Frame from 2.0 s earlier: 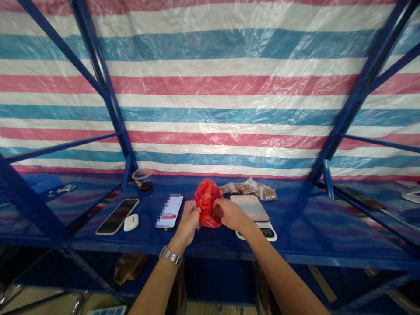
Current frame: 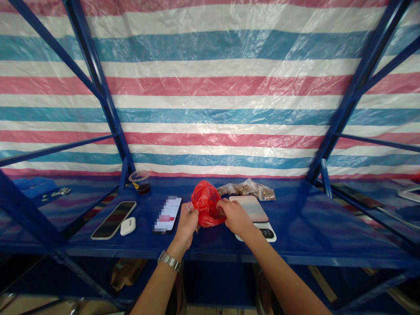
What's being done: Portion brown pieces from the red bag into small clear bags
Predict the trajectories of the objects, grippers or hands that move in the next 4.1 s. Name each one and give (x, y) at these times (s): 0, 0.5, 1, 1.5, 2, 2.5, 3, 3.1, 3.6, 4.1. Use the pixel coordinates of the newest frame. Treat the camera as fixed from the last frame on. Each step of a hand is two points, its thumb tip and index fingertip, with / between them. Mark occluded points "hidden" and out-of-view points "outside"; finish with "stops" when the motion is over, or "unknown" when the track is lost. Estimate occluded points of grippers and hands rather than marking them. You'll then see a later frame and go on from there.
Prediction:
red plastic bag: hidden (208, 207) (207, 193) stops
small clear scoop cup: (221, 211) (223, 206) (222, 212) (216, 211) (213, 212) (211, 206) (243, 201) (248, 200) (270, 197) (272, 206)
small clear zip bag: hidden (187, 205) (213, 224) (208, 218) (196, 211) (204, 212) (207, 210) (207, 210) (206, 210) (223, 211)
right hand: (230, 216)/(219, 211) (229, 210)/(220, 202) (231, 214)/(220, 209) (224, 214)/(215, 210) (218, 216)/(208, 209) (214, 210)/(204, 204) (213, 209)/(200, 206) (212, 209)/(199, 205) (269, 199)/(270, 193) (231, 214)/(225, 207)

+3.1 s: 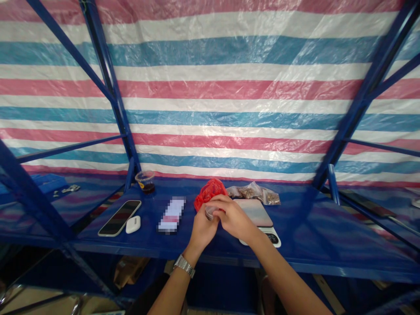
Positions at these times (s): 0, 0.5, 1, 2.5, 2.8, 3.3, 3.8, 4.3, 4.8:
red plastic bag: (211, 192) (211, 192) (211, 192) (211, 192) (211, 192) (215, 195) (214, 195) (214, 200) (215, 204)
small clear scoop cup: (252, 203) (275, 201) (275, 211) stops
small clear zip bag: (211, 212) (210, 212) (228, 214) (240, 214) (244, 215) (250, 213) stops
left hand: (218, 211)/(217, 206) (219, 206)/(215, 210) (228, 219)/(225, 205) (239, 205)/(240, 207) (238, 202)/(243, 207) (219, 210)/(220, 205) (208, 204)/(208, 199) (201, 206)/(207, 196) (191, 208)/(201, 201)
right hand: (216, 211)/(204, 207) (274, 204)/(275, 197) (235, 217)/(230, 209) (240, 203)/(242, 195) (246, 202)/(250, 196) (261, 197)/(258, 193) (239, 199)/(234, 196) (222, 207)/(213, 201) (240, 204)/(231, 198)

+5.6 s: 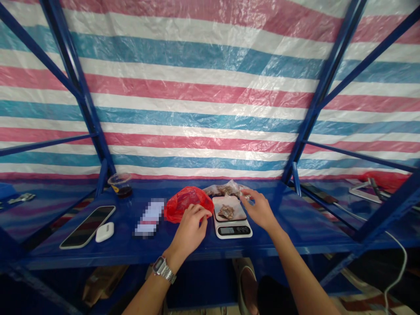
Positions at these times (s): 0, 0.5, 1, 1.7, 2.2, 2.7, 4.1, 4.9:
small clear zip bag: (228, 210) (224, 208) (206, 203) (194, 205) (188, 196) (194, 196) (187, 204) (258, 194)
left hand: (206, 216)/(213, 218) (214, 211)/(221, 211) (205, 203)/(205, 200) (195, 203)/(195, 209) (185, 194)/(189, 198) (176, 212)/(173, 204) (199, 211)/(192, 195) (196, 207)/(193, 191)
right hand: (244, 197)/(243, 192) (232, 196)/(231, 198) (204, 207)/(209, 205) (195, 206)/(204, 200) (200, 192)/(202, 193) (197, 199)/(200, 189) (196, 198)/(198, 192) (264, 195)/(271, 189)

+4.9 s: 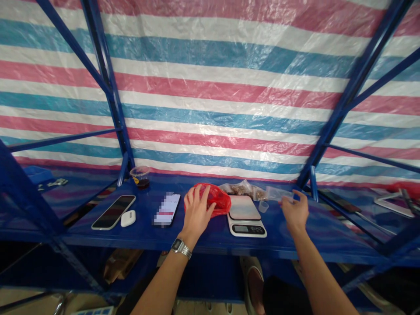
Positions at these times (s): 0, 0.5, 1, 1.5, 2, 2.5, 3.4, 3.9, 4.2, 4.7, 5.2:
red plastic bag: (211, 199) (211, 199) (208, 199) (203, 198) (203, 198) (207, 203) (200, 199) stops
small clear zip bag: (280, 195) (285, 213) stops
small clear zip bag: (259, 193) (256, 193) (257, 181) (221, 205) (221, 203) (214, 191) (209, 198) (212, 196) (214, 196) (211, 197) (211, 196)
left hand: (212, 203)/(209, 187) (209, 203)/(210, 193) (217, 201)/(219, 195) (221, 202)/(221, 210) (215, 202)/(213, 209) (200, 197)/(201, 196) (208, 206)/(203, 194) (211, 204)/(210, 197) (212, 206)/(212, 194) (210, 206)/(211, 196) (211, 206)/(209, 188)
right hand: (280, 198)/(288, 193) (257, 191)/(260, 192) (257, 179)/(257, 181) (220, 207)/(221, 212) (225, 197)/(224, 201) (218, 187)/(221, 185) (212, 196)/(212, 188) (214, 196)/(217, 185) (216, 193)/(218, 184) stops

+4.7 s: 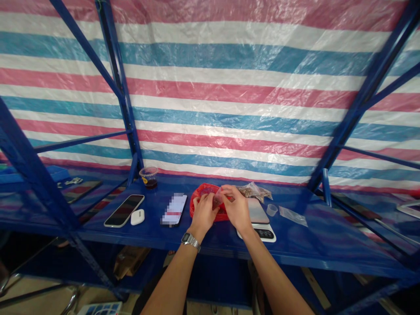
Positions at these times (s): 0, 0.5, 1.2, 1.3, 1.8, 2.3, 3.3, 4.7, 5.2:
red plastic bag: (209, 199) (208, 200) (216, 204) (218, 203) (217, 203) (216, 203) (208, 200) stops
small clear zip bag: (219, 198) (219, 196) (233, 191) (260, 184) (291, 213) (296, 217) stops
small clear zip bag: (259, 192) (259, 192) (259, 192) (259, 192) (259, 192) (255, 189) (232, 202) (218, 197) (221, 196)
left hand: (216, 207)/(217, 196) (218, 207)/(216, 189) (216, 203)/(219, 185) (216, 202)/(217, 184) (208, 199)/(209, 184) (213, 201)/(215, 188) (226, 201)/(225, 208) (216, 206)/(217, 189) (216, 203)/(217, 189)
right hand: (223, 193)/(221, 188) (224, 195)/(224, 187) (241, 192)/(241, 185) (264, 189)/(266, 183) (296, 216)/(289, 207) (259, 189)/(259, 191) (233, 199)/(234, 206) (222, 196)/(222, 189) (224, 196)/(224, 188)

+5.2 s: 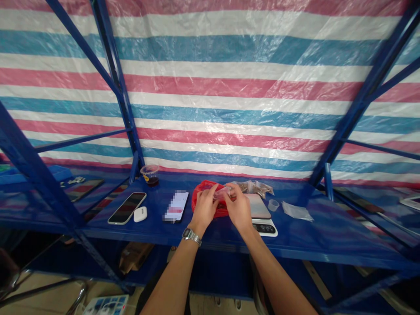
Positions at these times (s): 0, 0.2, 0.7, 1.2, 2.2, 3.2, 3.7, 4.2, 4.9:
red plastic bag: (210, 197) (216, 199) (217, 199) (219, 199) (215, 200) (216, 198) (209, 196) (209, 196) (213, 199)
small clear zip bag: (222, 192) (229, 188) (293, 208) (291, 208) hidden (296, 210) stops
small clear zip bag: hidden hidden hidden hidden (250, 187) (266, 183) (244, 197) (240, 206) (221, 190)
left hand: (217, 200)/(218, 185) (221, 200)/(221, 181) (214, 196)/(211, 179) (215, 194)/(212, 180) (202, 202)/(201, 193) (204, 192)/(206, 184) (240, 198)/(239, 199) (231, 204)/(233, 210) (205, 196)/(207, 193)
right hand: (225, 193)/(225, 185) (240, 188)/(237, 182) (304, 208)/(305, 199) (299, 214)/(292, 210) (258, 188)/(255, 190) (271, 180)/(267, 180) (240, 199)/(245, 192) (232, 201)/(240, 202) (223, 187)/(228, 185)

